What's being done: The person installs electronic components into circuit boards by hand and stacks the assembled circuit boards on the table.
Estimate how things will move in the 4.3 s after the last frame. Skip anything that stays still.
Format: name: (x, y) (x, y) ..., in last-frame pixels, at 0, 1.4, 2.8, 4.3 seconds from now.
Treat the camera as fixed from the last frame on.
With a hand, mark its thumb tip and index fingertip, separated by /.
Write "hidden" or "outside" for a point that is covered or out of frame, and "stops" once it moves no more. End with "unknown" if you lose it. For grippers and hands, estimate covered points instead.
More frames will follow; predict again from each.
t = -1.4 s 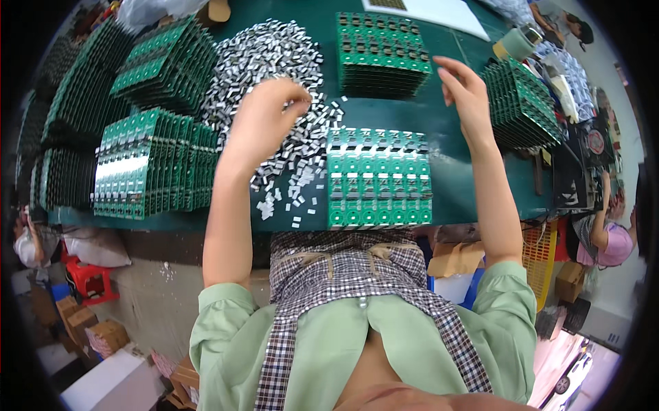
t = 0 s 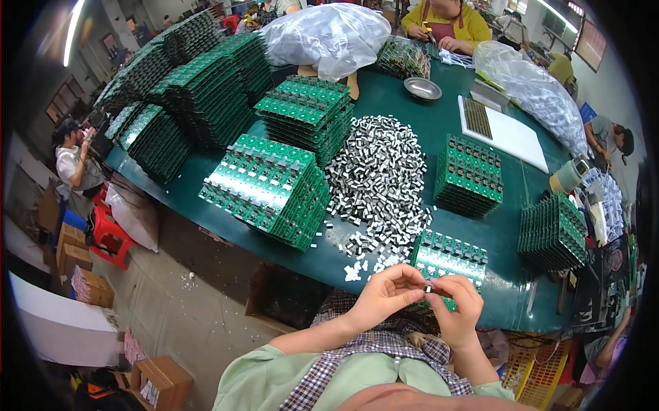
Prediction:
small black and silver component: (428, 289) (431, 306) (484, 259) (511, 241)
left hand: (418, 292)/(423, 282) (421, 306)/(421, 301) (435, 255)/(436, 248) (417, 245)/(418, 232)
right hand: (428, 296)/(433, 287) (423, 312)/(434, 302) (479, 264)/(485, 257) (510, 248)/(512, 241)

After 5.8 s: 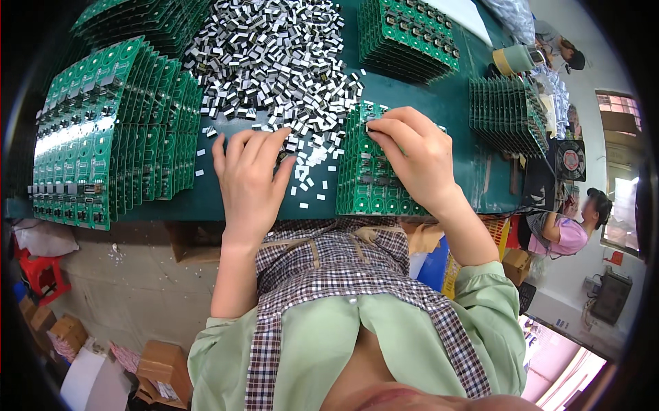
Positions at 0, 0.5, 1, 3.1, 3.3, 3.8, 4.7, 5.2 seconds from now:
small black and silver component: hidden (291, 164) (357, 192) (374, 198) (369, 182) (387, 133) stops
left hand: (289, 160)/(283, 135) (294, 169)/(288, 157) (349, 197)/(338, 161) (365, 200)/(366, 186) (359, 189)/(356, 184) (270, 165)/(259, 142) (275, 155)/(270, 147) (280, 156)/(274, 144)
right hand: (378, 136)/(379, 128) (382, 154)/(381, 132) (364, 198)/(361, 174) (377, 205)/(382, 189) (376, 191)/(381, 175) (395, 142)/(395, 131) (395, 142)/(392, 133) (401, 145)/(393, 133)

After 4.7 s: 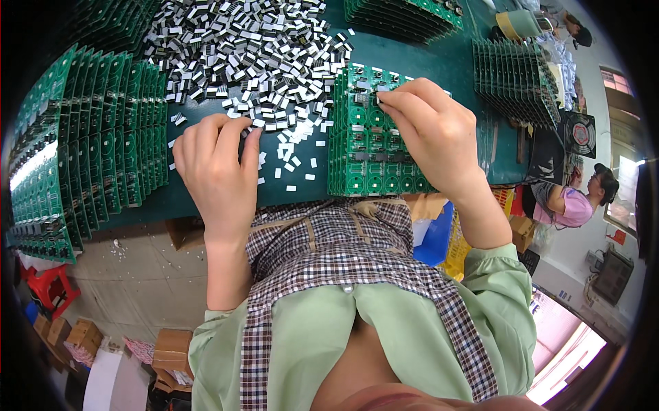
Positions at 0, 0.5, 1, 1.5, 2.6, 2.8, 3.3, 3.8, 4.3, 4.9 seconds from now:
small black and silver component: (380, 99) (379, 99) (381, 96) (374, 118) (372, 124) (395, 97) (381, 97) stops
left hand: (254, 132)/(247, 124) (260, 133)/(250, 121) (258, 130)/(254, 114) (348, 135)/(342, 129) (358, 133)/(361, 133) (333, 127)/(332, 119) (260, 133)/(249, 113) (252, 130)/(250, 113) (252, 128)/(250, 111) (270, 123)/(265, 95)
right hand: (392, 107)/(388, 98) (399, 111)/(388, 97) (398, 106)/(387, 92) (382, 132)/(381, 108) (377, 136)/(380, 117) (397, 115)/(397, 95) (405, 109)/(393, 94) (407, 111)/(392, 94) (404, 115)/(390, 94) (400, 109)/(386, 93)

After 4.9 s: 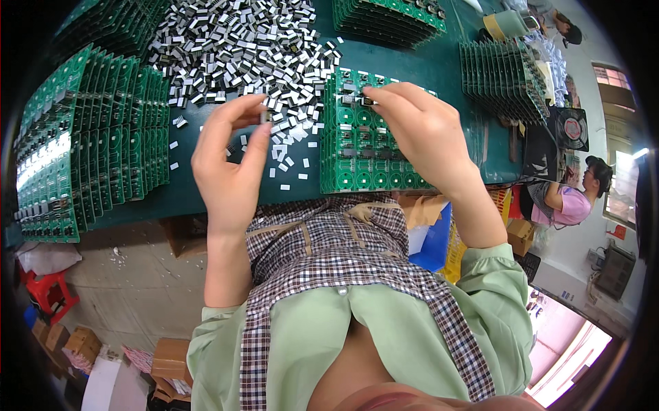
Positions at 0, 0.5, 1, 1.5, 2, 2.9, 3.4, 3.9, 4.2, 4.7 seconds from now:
small black and silver component: (265, 117) (323, 135) (355, 139) hidden hidden (362, 175) (365, 181) (364, 174) (400, 105) (382, 103)
left hand: (265, 126)/(260, 100) (330, 143)/(319, 83) (342, 148)/(344, 135) (353, 160)/(360, 143) (358, 165)/(365, 148) (348, 178)/(343, 168) (355, 182)/(348, 174) (351, 177)/(349, 165) (276, 157)/(264, 143) (226, 145)/(225, 131)
right hand: (386, 110)/(372, 96) (345, 140)/(333, 122) (362, 143)/(354, 131) (366, 150)/(361, 138) (364, 151)/(364, 120) (363, 182)/(369, 155) (363, 192)/(368, 168) (364, 180)/(374, 167) (400, 121)/(404, 110) (393, 113)/(391, 102)

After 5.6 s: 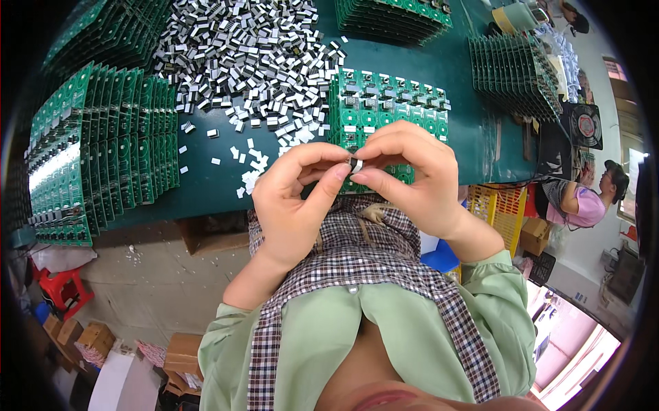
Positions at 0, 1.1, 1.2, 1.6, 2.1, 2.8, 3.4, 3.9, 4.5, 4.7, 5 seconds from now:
small black and silver component: (355, 164) (364, 168) (365, 167) (367, 166) (372, 199) (373, 187) (407, 106) stops
left hand: (342, 167)/(339, 150) (357, 173)/(350, 161) (357, 173)/(354, 158) (355, 172)/(351, 161) (352, 202)/(357, 188) (362, 191)/(360, 180) (285, 136)/(286, 123) (290, 138)/(290, 124) (292, 138)/(296, 119) stops
right hand: (357, 174)/(360, 151) (369, 181)/(366, 158) (369, 179)/(365, 156) (371, 175)/(374, 156) (372, 201)/(374, 188) (374, 193)/(380, 183) (413, 114)/(412, 105) (414, 115)/(411, 105) (418, 122)/(411, 107) (414, 117)/(411, 108) (421, 122)/(413, 105)

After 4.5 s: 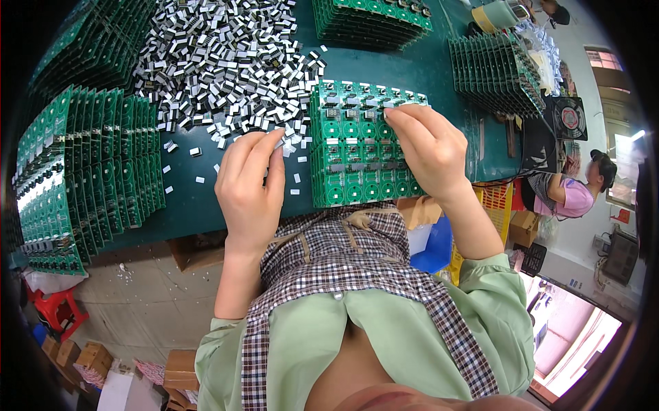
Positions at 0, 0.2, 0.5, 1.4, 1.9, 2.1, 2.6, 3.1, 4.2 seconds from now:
small black and silver component: (279, 144) (278, 146) (281, 147) (282, 148) (284, 148) (283, 149) (272, 146) (269, 148) (341, 161)
left hand: (274, 151)/(278, 132) (275, 152)/(277, 135) (277, 153)/(280, 137) (281, 155)/(284, 139) (277, 154)/(279, 138) (277, 156)/(279, 141) (273, 154)/(274, 137) (270, 156)/(271, 137) (329, 163)/(330, 148)
right hand: (401, 128)/(393, 113) (396, 123)/(393, 115) (403, 128)/(395, 111) (396, 117)/(394, 109) (393, 119)/(393, 110) (395, 119)/(392, 110) (401, 124)/(392, 112) (403, 128)/(390, 113) (346, 177)/(346, 161)

